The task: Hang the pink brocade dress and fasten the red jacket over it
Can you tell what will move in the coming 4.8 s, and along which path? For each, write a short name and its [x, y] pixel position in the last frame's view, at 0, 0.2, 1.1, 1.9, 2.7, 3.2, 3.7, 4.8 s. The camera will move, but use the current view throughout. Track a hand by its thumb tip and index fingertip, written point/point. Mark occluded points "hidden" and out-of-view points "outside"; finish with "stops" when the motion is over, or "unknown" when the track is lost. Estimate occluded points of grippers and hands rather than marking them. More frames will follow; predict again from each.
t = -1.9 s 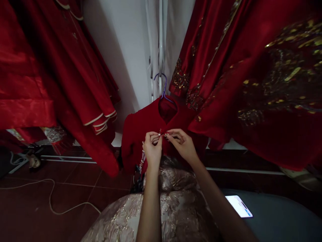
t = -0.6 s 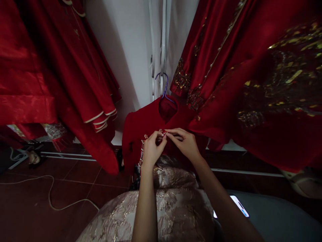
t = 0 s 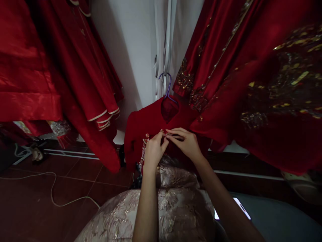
left hand: [167, 140]/[169, 138] [167, 140]/[169, 139] [173, 167]/[173, 146] [164, 146]/[163, 149] [158, 145]/[159, 144] [151, 141]/[150, 139] [154, 145]/[156, 146] [151, 142]/[149, 136]
right hand: [170, 137]/[167, 131] [170, 137]/[166, 130] [177, 143]/[173, 145] [176, 146]/[178, 140] [164, 155]/[166, 148] [158, 148]/[159, 148] [156, 149]/[158, 144] [157, 144]/[160, 141]

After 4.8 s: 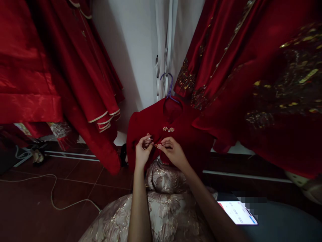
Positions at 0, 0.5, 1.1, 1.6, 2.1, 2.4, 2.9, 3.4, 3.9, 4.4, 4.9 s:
left hand: [153, 143]/[150, 137] [152, 143]/[152, 138] [152, 142]/[151, 139] [151, 142]/[151, 140] [150, 141]/[151, 140] [147, 145]/[148, 142] [147, 155]/[150, 147] [153, 160]/[152, 150] [155, 151]/[154, 148] [164, 158]/[163, 153] [163, 157]/[165, 154]
right hand: [159, 146]/[162, 143] [156, 141]/[155, 139] [156, 141]/[156, 139] [155, 140]/[154, 139] [156, 140]/[154, 139] [167, 143]/[163, 142] [168, 157]/[162, 158] [166, 161]/[164, 159] [166, 156]/[167, 153] [173, 152]/[170, 149] [173, 154]/[173, 150]

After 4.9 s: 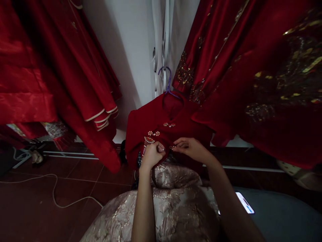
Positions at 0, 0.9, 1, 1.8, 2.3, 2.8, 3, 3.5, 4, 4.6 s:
left hand: [163, 153]/[165, 150] [163, 152]/[163, 149] [162, 153]/[163, 150] [157, 154]/[161, 152] [149, 155]/[149, 153] [163, 157]/[162, 154] [162, 153]/[162, 153] [162, 153]/[161, 152] [162, 153]/[160, 152] [151, 136]/[153, 134]
right hand: [173, 150]/[173, 146] [167, 150]/[165, 148] [167, 150]/[165, 147] [164, 150]/[163, 148] [171, 141]/[169, 138] [167, 155]/[167, 152] [166, 154]/[166, 151] [165, 154]/[165, 151] [164, 154]/[165, 151] [167, 162]/[166, 158]

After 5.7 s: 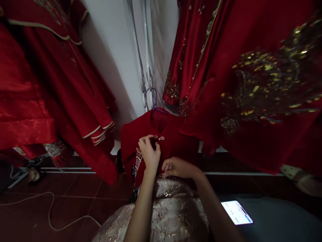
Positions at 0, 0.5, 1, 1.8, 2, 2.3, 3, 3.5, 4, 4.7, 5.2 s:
red jacket with jeweled clasps: [158, 142] [157, 141] [156, 144] [156, 143] [159, 145] [160, 145] [144, 135] [128, 170] stops
pink brocade dress: [166, 212] [166, 212] [166, 212] [166, 212] [166, 212] [166, 212] [166, 212] [167, 191] [167, 194] [168, 194] [169, 197]
left hand: [155, 145]/[150, 137] [158, 139]/[157, 136] [160, 139]/[162, 138] [158, 137]/[159, 138] [155, 136]/[155, 131] [142, 133]/[137, 121] [122, 134]/[123, 133] [132, 128]/[132, 123] [129, 130]/[129, 132] [152, 138]/[153, 141] [155, 151]/[154, 152]
right hand: [164, 177]/[163, 173] [163, 176]/[162, 173] [162, 176]/[162, 174] [164, 166]/[164, 165] [164, 149]/[163, 148] [157, 130]/[166, 122] [184, 124]/[186, 130] [189, 120]/[188, 120] [202, 123]/[204, 125] [199, 128]/[198, 126] [210, 128]/[210, 125]

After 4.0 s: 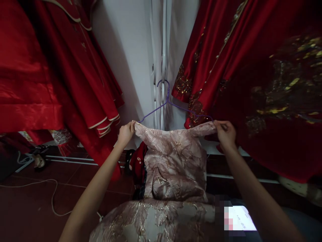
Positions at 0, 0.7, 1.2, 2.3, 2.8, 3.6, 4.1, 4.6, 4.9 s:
red jacket with jeweled clasps: [138, 161] [138, 161] [138, 161] [138, 161] [138, 161] [133, 163] [131, 151] [144, 147] [140, 148]
left hand: [135, 124]/[135, 126] [160, 133]/[160, 137] [163, 147]/[162, 149] [131, 135]/[131, 133] [142, 124]/[144, 120] [131, 143]/[131, 144] [138, 120]/[135, 119] [158, 106]/[158, 106] [150, 111]/[148, 111]
right hand: [215, 122]/[216, 124] [213, 126]/[212, 124] [225, 127]/[225, 125] [200, 113]/[201, 113] [201, 113]/[202, 115] [198, 114]/[199, 116] [203, 114]/[206, 119] [196, 117]/[200, 123] [188, 110]/[190, 120]

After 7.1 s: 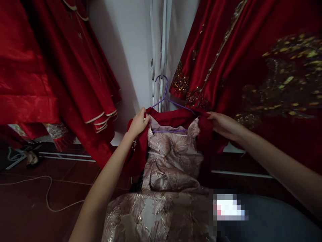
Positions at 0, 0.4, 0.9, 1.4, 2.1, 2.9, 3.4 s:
red jacket with jeweled clasps: [164, 120] [167, 119] [167, 120] [170, 126] [164, 129] stops
left hand: [148, 116]/[148, 116] [148, 116]/[148, 116] [149, 117]/[149, 118] [151, 117]/[150, 117] [162, 129]/[160, 127] [160, 134]/[160, 130] [162, 135]/[161, 130]
right hand: [206, 119]/[203, 116] [220, 130]/[228, 115] [213, 119]/[216, 119] [165, 126]/[168, 128] [165, 133]/[167, 129] [163, 135]/[164, 129] [166, 133]/[165, 129]

